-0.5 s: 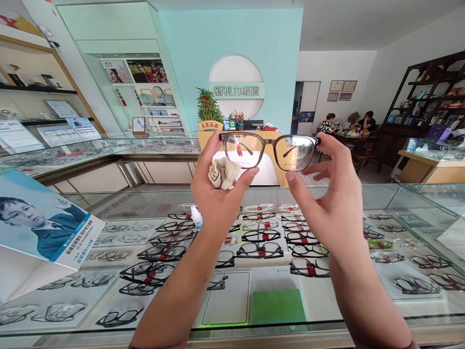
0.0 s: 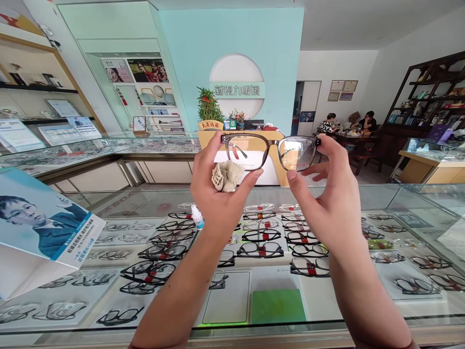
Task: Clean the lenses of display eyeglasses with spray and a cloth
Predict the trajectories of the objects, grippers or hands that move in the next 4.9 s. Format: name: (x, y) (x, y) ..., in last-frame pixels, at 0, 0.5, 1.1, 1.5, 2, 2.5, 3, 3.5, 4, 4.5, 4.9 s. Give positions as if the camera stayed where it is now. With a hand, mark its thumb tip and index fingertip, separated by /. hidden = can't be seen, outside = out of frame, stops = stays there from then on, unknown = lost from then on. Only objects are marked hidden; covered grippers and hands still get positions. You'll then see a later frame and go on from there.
dark-framed eyeglasses: (272, 151) (273, 152) (262, 151) (267, 156) (268, 157) (271, 158) (270, 158) (268, 158) (280, 173) (279, 180) (285, 163)
left hand: (258, 172)/(219, 134) (258, 171)/(219, 135) (253, 168)/(214, 132) (255, 169)/(210, 137) (256, 172)/(212, 137) (262, 174)/(217, 137) (262, 170)/(218, 134) (262, 176)/(213, 137) (272, 193)/(240, 144) (271, 202)/(250, 148) (262, 169)/(246, 162)
right hand: (289, 175)/(311, 131) (290, 174)/(313, 132) (295, 172)/(305, 131) (326, 154)/(311, 133) (327, 150)/(308, 138) (328, 149)/(303, 143) (322, 148)/(301, 142) (318, 149)/(304, 150) (305, 161)/(299, 163) (283, 184)/(283, 188) (290, 167)/(287, 172)

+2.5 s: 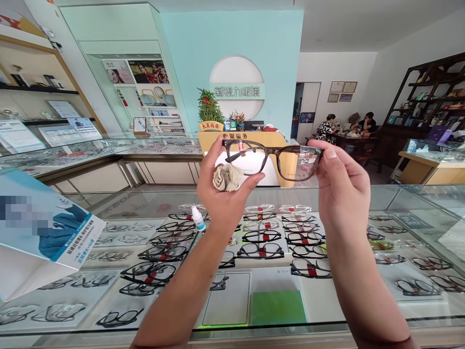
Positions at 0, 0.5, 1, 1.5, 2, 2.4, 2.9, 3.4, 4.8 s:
dark-framed eyeglasses: (272, 159) (270, 159) (268, 159) (280, 174) (280, 181) (285, 164) (261, 158) hidden hidden
beige cleaning cloth: (228, 177) (229, 178) (222, 181) (233, 181) (236, 183) (229, 175) (241, 176) (265, 231) (264, 245)
left hand: (263, 175)/(218, 138) (263, 171)/(219, 135) (263, 177)/(214, 138) (272, 194)/(241, 145) (272, 202)/(251, 150) (262, 170)/(247, 163) (267, 169)/(258, 171) (255, 238)/(255, 242) (258, 251)/(259, 252)
right hand: (328, 151)/(304, 144) (322, 150)/(302, 144) (318, 150)/(305, 151) (305, 162)/(299, 164) (284, 185)/(284, 189) (291, 168)/(288, 173) (267, 184)/(262, 186) (301, 172)/(341, 199) (291, 189)/(342, 212)

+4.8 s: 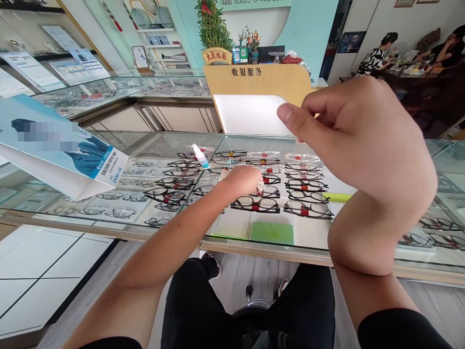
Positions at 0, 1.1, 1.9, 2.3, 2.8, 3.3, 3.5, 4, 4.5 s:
dark-framed eyeglasses: hidden (258, 144) (262, 148) (261, 149) (262, 146) (267, 147) (268, 147) (252, 134) (247, 129)
beige cleaning cloth: (259, 187) (191, 141) (219, 146) (214, 145) (220, 145) (218, 145) (220, 146) (205, 141) (196, 139)
left hand: (254, 191)/(254, 192) (255, 147)/(251, 151) (262, 154)/(259, 154) (259, 151)/(258, 153) (258, 150)/(255, 155) (262, 153)/(259, 156) (263, 154)/(261, 156) (249, 141)/(247, 145) (245, 137)/(240, 145)
right hand: (281, 111)/(344, 140) (258, 155)/(265, 157) (263, 159)/(269, 161) (272, 155)/(276, 155) (296, 139)/(303, 131) (267, 151)/(282, 136) (271, 152)/(284, 133) (278, 155)/(282, 145) (268, 159)/(273, 160)

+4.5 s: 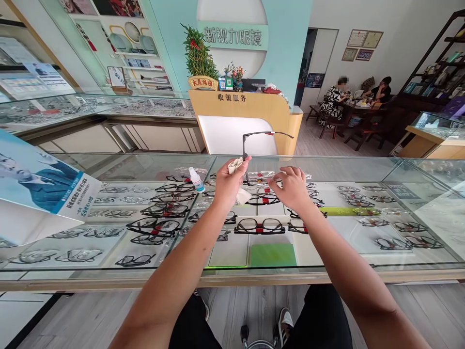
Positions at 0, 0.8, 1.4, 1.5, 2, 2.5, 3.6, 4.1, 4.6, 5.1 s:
dark-framed eyeglasses: (251, 153) (278, 165) (279, 165) (279, 165) (278, 165) (278, 165) (263, 174) (265, 172) (277, 165) (276, 165)
beige cleaning cloth: (236, 171) (248, 183) (217, 200) stops
small white spray bottle: (196, 180) (196, 180) hidden hidden hidden (199, 157) hidden (241, 171) (239, 171) (190, 159)
left hand: (252, 161)/(243, 168) (259, 170)/(257, 167) (221, 169)/(215, 159) (212, 166)/(201, 154) (205, 184)/(190, 169) (209, 158)/(202, 150) unknown
right hand: (267, 180)/(271, 180) (264, 178)/(263, 170) (267, 177)/(264, 170) (267, 177)/(264, 170) (266, 178)/(263, 171) (266, 177)/(263, 172) (258, 185)/(250, 186) (260, 183)/(252, 183) (272, 170)/(262, 171) (273, 171)/(264, 170)

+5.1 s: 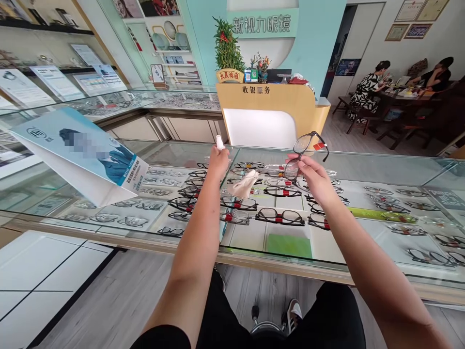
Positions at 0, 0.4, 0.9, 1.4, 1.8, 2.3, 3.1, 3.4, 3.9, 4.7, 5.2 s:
dark-framed eyeglasses: (301, 156) (301, 157) (301, 155) (301, 156) (302, 156) (297, 157) (288, 164) (286, 166) (286, 166) (286, 168) (284, 171)
beige cleaning cloth: (245, 184) (245, 184) (245, 184) (250, 180) (248, 174) (279, 154) (296, 149) (295, 151) (296, 149) (292, 153) (288, 155)
small white spray bottle: (220, 145) (224, 163) stops
left hand: (228, 151)/(225, 151) (230, 167)/(225, 164) (229, 158)/(216, 145) (250, 182)/(248, 176) (243, 162)/(241, 161) (262, 149)/(256, 152) (280, 161)/(272, 165) (277, 156)/(272, 169) (281, 158)/(268, 152) (286, 164)/(278, 167) (288, 164)/(279, 167)
right hand: (297, 161)/(288, 161) (298, 161)/(288, 160) (299, 161)/(290, 164) (298, 160)/(289, 162) (298, 160)/(288, 162) (291, 165)/(281, 166) (284, 168)/(280, 178) (281, 170)/(276, 181) (282, 170)/(274, 181) (283, 170)/(275, 182) (281, 174)/(274, 189)

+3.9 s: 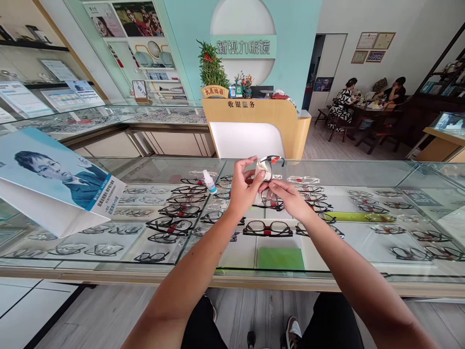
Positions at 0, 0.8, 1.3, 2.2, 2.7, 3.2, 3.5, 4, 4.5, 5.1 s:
left hand: (265, 171)/(253, 166) (270, 177)/(263, 180) (271, 177)/(264, 180) (273, 185)/(267, 175) (261, 167)/(259, 180) (267, 183)/(268, 174) (271, 185)/(267, 175) (270, 174)/(263, 179) (263, 178)/(263, 175) (256, 165)/(261, 173)
right hand: (266, 183)/(260, 194) (268, 183)/(261, 195) (265, 187)/(260, 202) (266, 187)/(259, 200) (264, 191)/(259, 205) (271, 185)/(265, 197) (269, 186)/(263, 199) (264, 190)/(260, 204) (269, 184)/(265, 199) (265, 187)/(260, 203)

